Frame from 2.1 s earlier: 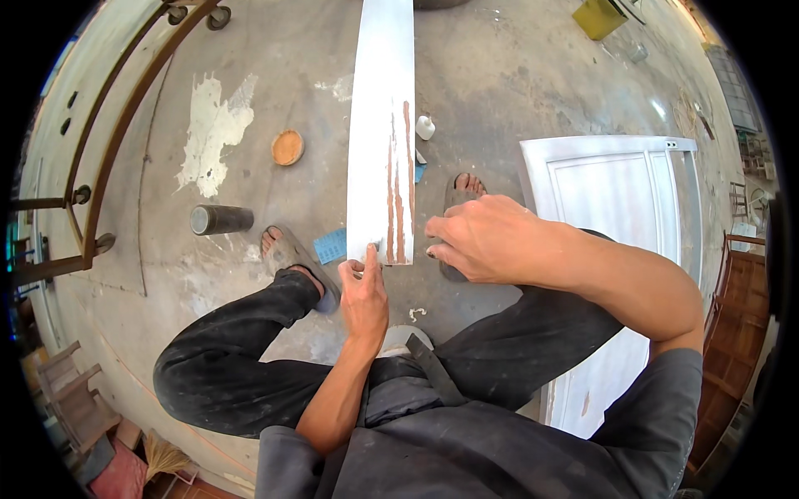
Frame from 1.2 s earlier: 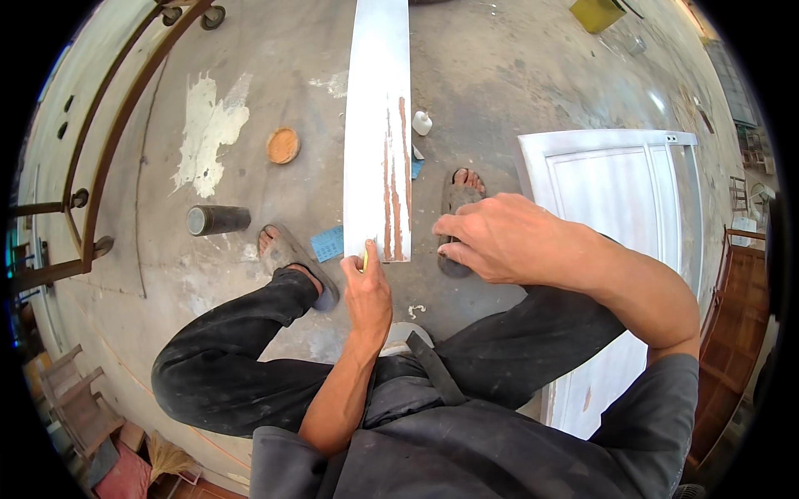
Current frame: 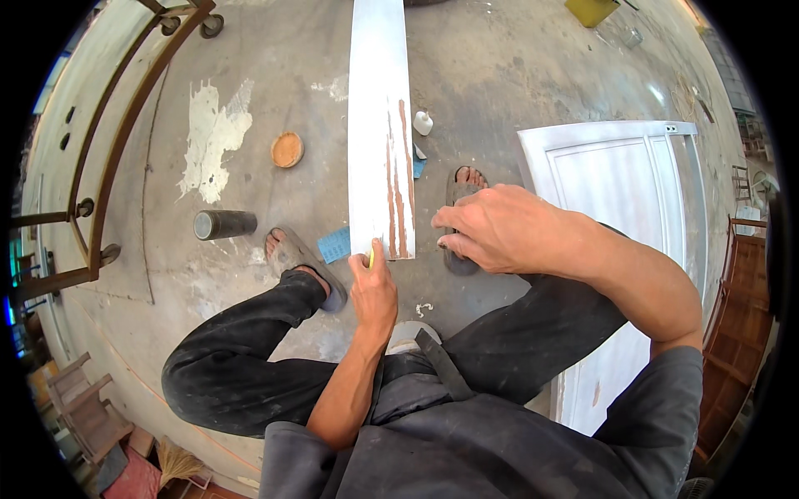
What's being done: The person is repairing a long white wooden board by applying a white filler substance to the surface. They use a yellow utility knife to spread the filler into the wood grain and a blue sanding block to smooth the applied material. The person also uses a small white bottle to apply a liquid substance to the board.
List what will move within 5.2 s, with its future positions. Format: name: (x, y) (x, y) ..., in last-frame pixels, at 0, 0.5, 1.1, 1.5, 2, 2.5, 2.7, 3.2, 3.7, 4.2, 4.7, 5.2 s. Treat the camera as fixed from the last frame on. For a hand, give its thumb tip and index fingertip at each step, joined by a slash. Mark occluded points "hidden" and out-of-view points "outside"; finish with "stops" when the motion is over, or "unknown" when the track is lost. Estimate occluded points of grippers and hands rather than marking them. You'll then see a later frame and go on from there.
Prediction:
yellow utility knife: (371, 258) (406, 246) (413, 258) (416, 263) (424, 267) (413, 265) (405, 268) (416, 268) (416, 266) (402, 265) (396, 267) (405, 268)
left hand: (381, 267)/(375, 244) (395, 238)/(400, 240) (365, 190)/(375, 199) (370, 193)/(378, 203) stops
right hand: (456, 245)/(456, 231) (417, 268)/(412, 224) (421, 274)/(397, 255) (429, 281)/(398, 263) (432, 284)/(399, 264) (426, 283)/(395, 263) (420, 283)/(389, 263) (423, 285)/(392, 265) (421, 283)/(390, 262) (416, 281)/(382, 262) (414, 284)/(384, 264) (412, 286)/(391, 260)

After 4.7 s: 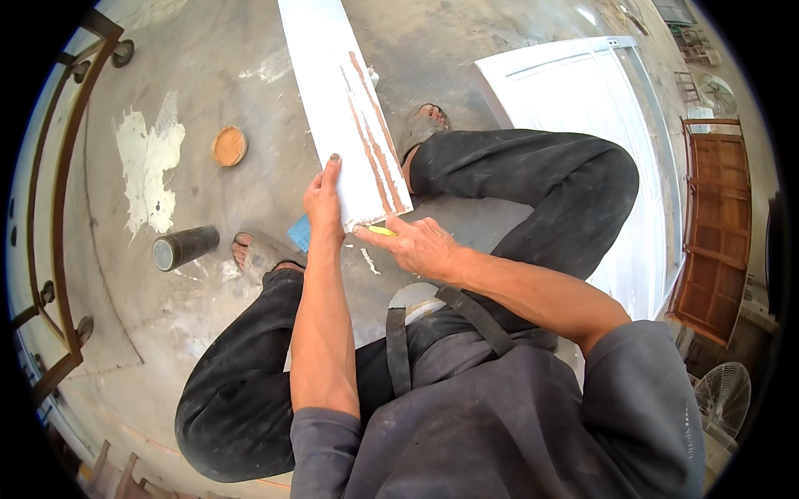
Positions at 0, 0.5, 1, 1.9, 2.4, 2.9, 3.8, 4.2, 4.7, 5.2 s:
yellow utility knife: (380, 230) (390, 228) (392, 232) (387, 219) (385, 207) (388, 225) (387, 222) (386, 213) (387, 211) (381, 189)
right hand: (404, 243)/(367, 231) (402, 245)/(373, 224) (399, 250)/(376, 223) (392, 237)/(370, 210) (390, 227)/(371, 200) (393, 246)/(372, 217) (389, 238)/(372, 208) (394, 233)/(374, 202) (392, 226)/(372, 198) (387, 214)/(370, 186)

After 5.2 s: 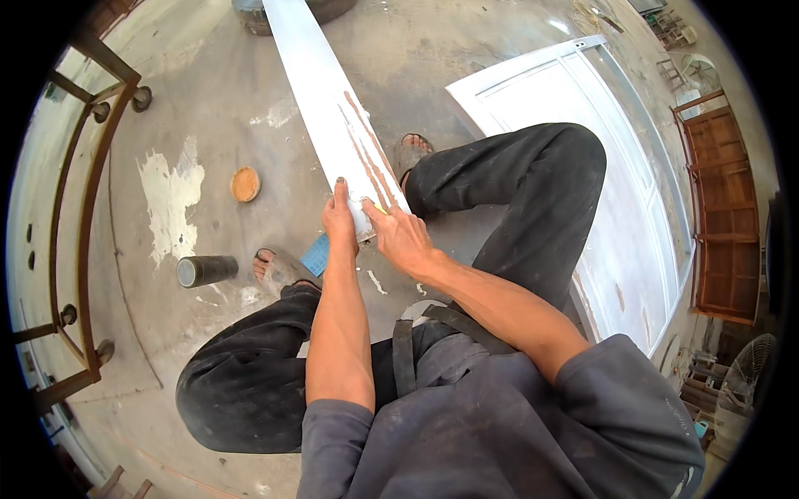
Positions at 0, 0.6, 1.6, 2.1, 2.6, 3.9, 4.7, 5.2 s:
yellow utility knife: (380, 210) (382, 209) (374, 197) (379, 204) (371, 190) (358, 159) (365, 168) (352, 140)
left hand: (340, 181)/(348, 191) (338, 182)/(349, 192) (339, 183)/(350, 195) (341, 183)/(352, 196) (340, 185)/(352, 195) (344, 188)/(357, 201) stops
right hand: (387, 231)/(370, 208) (386, 233)/(369, 208) (376, 217)/(363, 194) (377, 218)/(366, 194) (369, 203)/(358, 184) (361, 179)/(349, 158) (361, 176)/(351, 157) (354, 159)/(343, 140)

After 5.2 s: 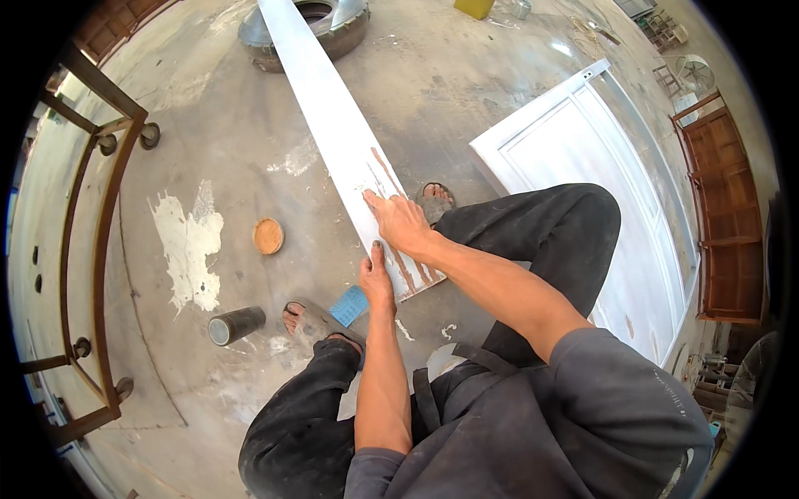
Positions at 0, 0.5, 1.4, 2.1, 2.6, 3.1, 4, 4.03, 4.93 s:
yellow utility knife: (380, 198) (383, 212) (382, 211) (376, 196) (372, 193) (370, 176) (365, 169) (365, 170) (361, 163)
right hand: (382, 218)/(370, 198) (383, 227)/(370, 208) (383, 219)/(368, 200) (378, 210)/(363, 192) (375, 204)/(361, 185) (373, 193)/(359, 175) (367, 183)/(356, 169) stops

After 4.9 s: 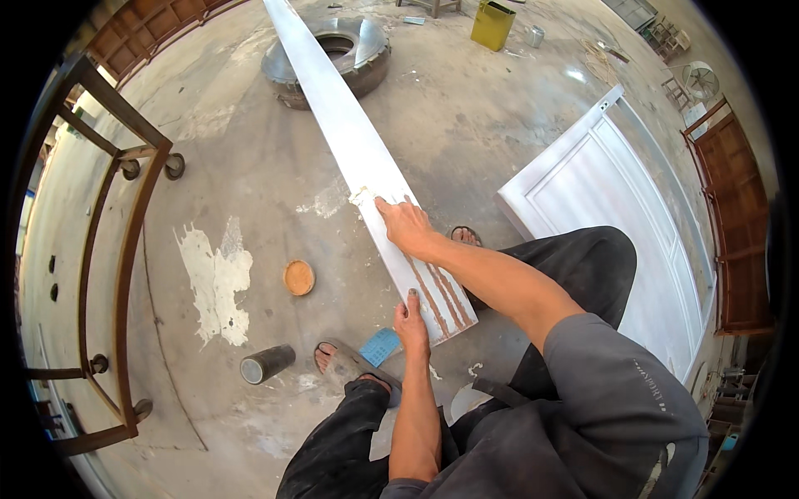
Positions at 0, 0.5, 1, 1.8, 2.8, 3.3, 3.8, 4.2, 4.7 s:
yellow utility knife: (390, 205) (393, 220) (384, 197) (386, 206) (375, 186) (377, 199) (376, 180) (374, 191) (373, 173)
right hand: (393, 220)/(381, 207) (394, 226)/(382, 213) (389, 214)/(375, 201) (389, 215)/(377, 202) (384, 202)/(369, 188) (384, 207)/(370, 193) (379, 192)/(368, 181) (377, 198)/(365, 186) (379, 189)/(364, 174)

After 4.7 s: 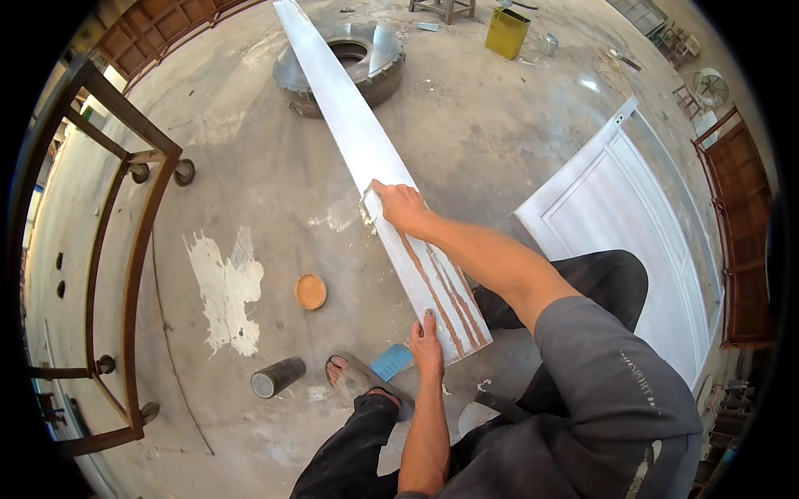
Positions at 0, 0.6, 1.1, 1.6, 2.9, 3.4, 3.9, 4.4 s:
yellow utility knife: (385, 188) (379, 202) (392, 210) (374, 200) (515, 401) (529, 393) (490, 362) (450, 422)
long white wooden board: (396, 208) (386, 211) (396, 209) (386, 210) (359, 213) stops
left hand: (425, 313)/(431, 319) (423, 314)/(428, 321) (425, 314)/(431, 325) (424, 315)/(428, 324) (427, 328)/(393, 306) (449, 366)/(420, 338) (446, 419)/(430, 417) (412, 386)/(385, 374)
right hand: (391, 205)/(375, 189) (389, 206)/(378, 191) (397, 224)/(385, 207) (388, 209)/(375, 192) (465, 379)/(458, 366) (468, 377)/(458, 360) (457, 351)/(457, 346) (428, 290)/(424, 274)

